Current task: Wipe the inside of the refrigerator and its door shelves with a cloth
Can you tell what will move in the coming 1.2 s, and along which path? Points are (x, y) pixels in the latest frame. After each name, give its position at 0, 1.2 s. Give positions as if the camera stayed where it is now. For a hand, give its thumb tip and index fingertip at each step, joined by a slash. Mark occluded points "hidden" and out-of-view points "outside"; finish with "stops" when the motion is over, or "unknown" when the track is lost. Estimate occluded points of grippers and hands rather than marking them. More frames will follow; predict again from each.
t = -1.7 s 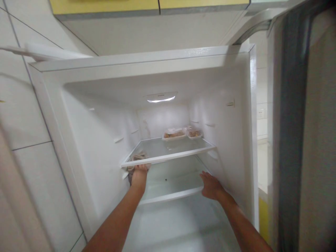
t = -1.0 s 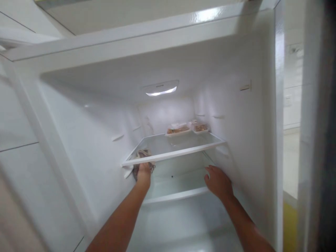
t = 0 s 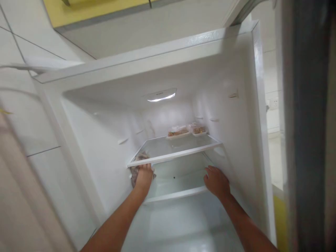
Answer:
brown and cream patterned cloth: (141, 167) (144, 159)
left hand: (151, 171)/(153, 165) (143, 158)/(144, 148)

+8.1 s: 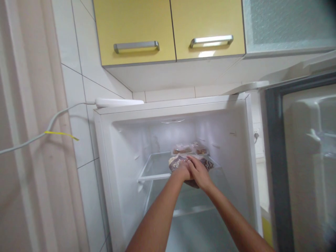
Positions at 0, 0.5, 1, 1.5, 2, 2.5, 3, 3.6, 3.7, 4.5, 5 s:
brown and cream patterned cloth: (190, 168) (190, 166) (193, 164) (202, 163) (174, 167) (199, 168) (206, 166) (188, 168) (181, 169) (204, 167) (179, 166)
left hand: (202, 177)/(202, 166) (161, 181)/(160, 172) (158, 180)/(161, 171) (156, 179)/(160, 171) (158, 178)/(159, 174) (156, 180)/(160, 171) (156, 180)/(159, 170) (154, 182)/(156, 173) stops
right hand: (190, 161)/(186, 157) (169, 170)/(174, 166) (173, 169)/(180, 163) (184, 167)/(190, 162) (159, 174)/(161, 168) (193, 177)/(195, 163) (200, 175)/(201, 163) (182, 173)/(182, 166) (173, 175)/(174, 167) (202, 175)/(199, 163) (171, 171)/(175, 166)

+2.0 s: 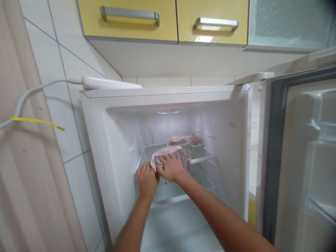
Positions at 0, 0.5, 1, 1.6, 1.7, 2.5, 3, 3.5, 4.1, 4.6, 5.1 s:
brown and cream patterned cloth: (172, 158) (195, 158) (202, 156) (185, 158) (178, 159) (200, 156) (176, 157) (176, 161) (218, 133) (212, 128) (210, 126)
left hand: (155, 169)/(155, 165) (153, 171)/(156, 162) (153, 171)/(156, 162) (150, 173)/(153, 164) stops
right hand: (156, 165)/(157, 160) (191, 166)/(192, 153) (197, 164)/(197, 153) (180, 163)/(179, 157) (171, 166)/(171, 158) (199, 164)/(195, 153) (169, 162)/(172, 157) (174, 174)/(168, 160) (210, 139)/(215, 129) (204, 137)/(200, 130) unknown

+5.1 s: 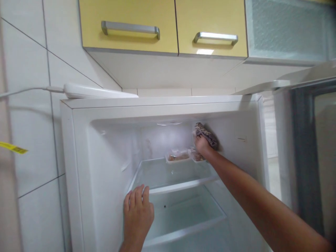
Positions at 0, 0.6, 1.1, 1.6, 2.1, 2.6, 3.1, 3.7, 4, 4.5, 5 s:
brown and cream patterned cloth: (216, 140) (213, 137) (217, 143) (204, 137) (200, 140) (214, 152) (212, 148) (198, 133) (191, 137) (152, 143) (153, 154)
left hand: (147, 200)/(148, 189) (147, 200)/(148, 189) (147, 200)/(149, 188) (149, 201)/(149, 189) (148, 202)/(148, 190) (147, 201)/(148, 189) (147, 203)/(148, 190) (148, 204)/(149, 190) (151, 205)/(149, 191) stops

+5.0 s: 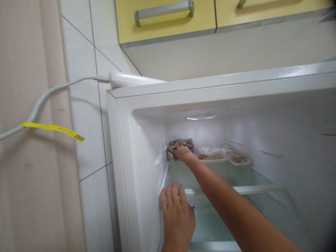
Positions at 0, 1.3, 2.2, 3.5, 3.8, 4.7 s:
brown and cream patterned cloth: (180, 148) (199, 132) hidden (165, 145) (167, 144) (164, 153)
left hand: (185, 204)/(182, 187) (186, 203)/(182, 187) (183, 203)/(182, 187) (171, 154)/(172, 146) (173, 151)/(172, 144) (171, 161)/(169, 154)
right hand: (176, 155)/(175, 152) (192, 134)/(196, 127) unknown

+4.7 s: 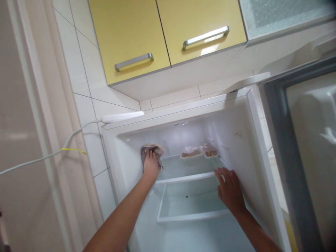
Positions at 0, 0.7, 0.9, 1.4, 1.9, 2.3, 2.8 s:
brown and cream patterned cloth: (152, 157) (147, 163) (153, 157) (158, 152) (158, 154) (153, 165) (134, 165)
left hand: (156, 162)/(156, 157) (152, 169)/(152, 160) (157, 165)/(159, 157) (162, 157)/(164, 152) (165, 158)/(165, 152) (157, 174)/(159, 166) (140, 175)/(145, 161)

